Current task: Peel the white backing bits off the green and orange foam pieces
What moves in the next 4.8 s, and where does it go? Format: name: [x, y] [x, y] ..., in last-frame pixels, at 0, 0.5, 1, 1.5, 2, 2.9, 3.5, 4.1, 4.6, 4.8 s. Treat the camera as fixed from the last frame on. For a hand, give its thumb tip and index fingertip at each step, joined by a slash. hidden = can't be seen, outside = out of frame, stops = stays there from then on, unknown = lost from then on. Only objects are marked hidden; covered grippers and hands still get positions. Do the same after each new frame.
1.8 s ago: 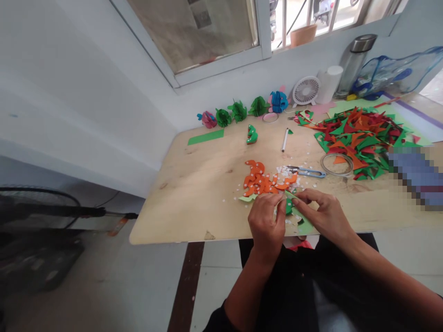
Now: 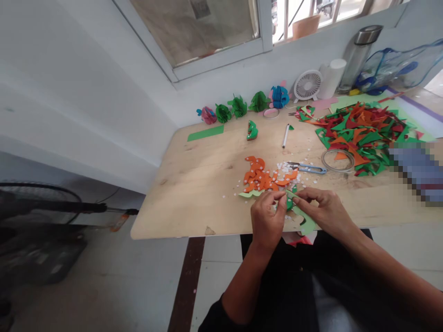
layered light and dark green cutout: [301, 214] [299, 212] [301, 214] [305, 202] [299, 191] [298, 181] [301, 182] [299, 187] stops
left hand: [284, 197]/[287, 197] [288, 199]/[292, 197] [284, 197]/[289, 198] [281, 197]/[282, 199] [297, 205]/[296, 201] [293, 200]/[291, 197] [289, 200]/[293, 197] [290, 203]/[294, 203] stops
right hand: [293, 199]/[294, 208] [293, 198]/[292, 204] [293, 197]/[291, 202] [297, 185]/[296, 190] [299, 177]/[294, 176] [295, 198]/[298, 201] [294, 197]/[293, 200] [292, 204]/[302, 214] stops

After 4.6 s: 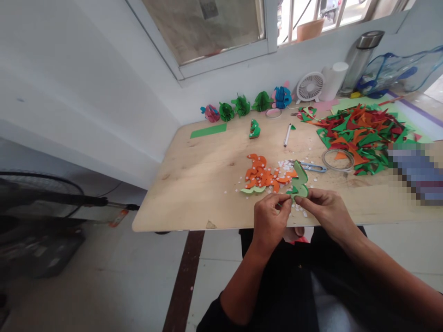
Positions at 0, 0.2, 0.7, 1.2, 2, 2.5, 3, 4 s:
layered light and dark green cutout: [300, 183] [299, 183] [299, 180] [293, 178] [295, 183] [292, 197] [299, 197] [300, 199]
light green wavy cutout: [253, 189] [253, 189] [253, 189] [253, 189] [253, 189] [253, 189] [256, 190] [263, 201]
left hand: [290, 200]/[295, 199] [291, 199]/[295, 200] [287, 198]/[291, 196] [285, 195]/[288, 200] [255, 209]/[257, 211] [291, 215]/[287, 212] [246, 196]/[251, 191] [254, 203]/[256, 207]
right hand: [293, 199]/[299, 209] [293, 199]/[299, 208] [293, 194]/[297, 202] [292, 192]/[301, 203] [291, 194]/[292, 201] [288, 212]/[292, 222] [298, 213]/[307, 229] [300, 211]/[305, 225]

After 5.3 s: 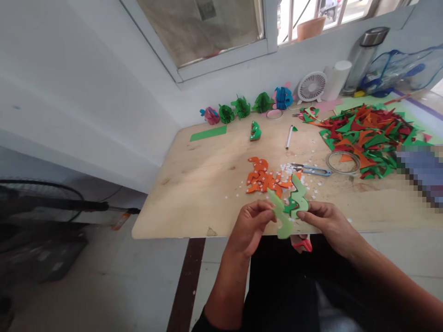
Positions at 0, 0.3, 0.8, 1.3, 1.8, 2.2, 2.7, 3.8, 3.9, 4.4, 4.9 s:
layered light and dark green cutout: [298, 196] [296, 205] [294, 204] [294, 205] [293, 204] [294, 202] [294, 199] [297, 208] [299, 208] [304, 219] [304, 224]
light green wavy cutout: [280, 215] [296, 208] [294, 206] [293, 207] [294, 207] [294, 204] [291, 201] [298, 209] [302, 210] [307, 225] [306, 232]
left hand: [278, 211]/[273, 212] [295, 209]/[290, 212] [293, 206]/[287, 209] [292, 204]/[287, 209] [292, 203]/[287, 207] [292, 203]/[282, 199] [287, 200]/[280, 197] [294, 207]/[288, 205] [298, 209]/[292, 207] [306, 215]/[292, 196] [300, 207]/[295, 202]
right hand: [296, 214]/[294, 223] [292, 222]/[297, 237] [293, 225]/[291, 227] [293, 225]/[300, 237] [291, 225]/[301, 235] [292, 223]/[301, 232] [288, 219]/[288, 223] [302, 204]/[296, 204] [303, 202]/[298, 202] [301, 211]/[301, 212] [300, 216]/[299, 219]

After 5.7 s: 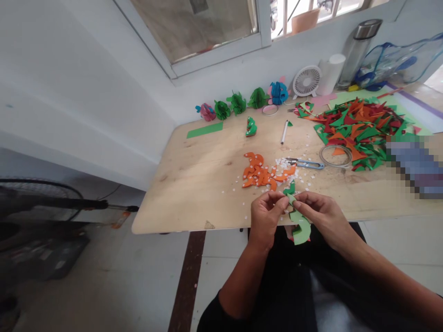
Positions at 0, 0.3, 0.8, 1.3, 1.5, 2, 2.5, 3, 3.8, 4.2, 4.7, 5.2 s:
layered light and dark green cutout: [296, 213] [297, 215] [299, 215] [300, 217] [300, 217] [302, 216] [302, 213] [301, 211] [289, 198] [285, 192] [285, 192] [286, 187]
light green wavy cutout: [299, 219] [300, 221] [303, 220] [305, 222] [305, 222] [307, 220] [306, 217] [306, 215] [291, 198] [285, 190] [285, 190] [285, 185]
left hand: [288, 199]/[287, 198] [288, 208]/[293, 201] [290, 201]/[293, 201] [290, 201]/[292, 203] [291, 200]/[291, 204] [290, 202]/[294, 200] [292, 200]/[291, 199] [280, 192]/[283, 195] [290, 196]/[290, 197] [285, 192]/[284, 193] [283, 192]/[283, 193] [285, 200]/[288, 195]
right hand: [290, 202]/[291, 206] [292, 203]/[291, 204] [294, 202]/[293, 206] [292, 202]/[298, 213] [293, 203]/[298, 213] [294, 201]/[298, 211] [295, 199]/[297, 207] [293, 198]/[294, 205] [288, 184]/[287, 187] [287, 197]/[289, 196] stops

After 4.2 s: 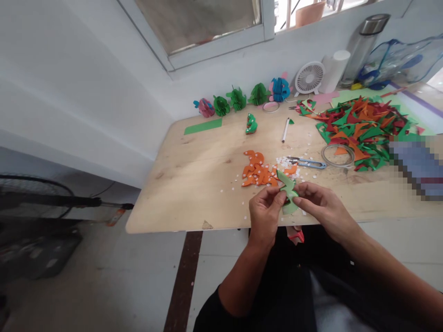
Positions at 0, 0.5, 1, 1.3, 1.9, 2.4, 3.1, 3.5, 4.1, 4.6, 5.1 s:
layered light and dark green cutout: [289, 193] [289, 193] [290, 188] [289, 188] [289, 188] [288, 187] [289, 186] [291, 183] [293, 182] stops
light green wavy cutout: [288, 190] [288, 190] [288, 185] [288, 186] [288, 186] [288, 185] [291, 182] [292, 177] stops
left hand: [288, 192]/[287, 193] [286, 192]/[286, 194] [288, 200]/[291, 196] [289, 197]/[291, 196] [285, 194]/[289, 197] [285, 199]/[284, 196] [259, 205]/[264, 203] [291, 196]/[289, 190] [290, 195]/[287, 190] [285, 194]/[287, 192] [288, 194]/[291, 194]
right hand: [291, 198]/[292, 197] [287, 198]/[292, 201] [289, 196]/[293, 199] [292, 198]/[292, 200] [290, 198]/[292, 200] [288, 197]/[293, 197] [293, 190]/[296, 190] [294, 186]/[295, 184] [293, 190]/[293, 192] [291, 189]/[296, 195] [292, 191]/[296, 198]

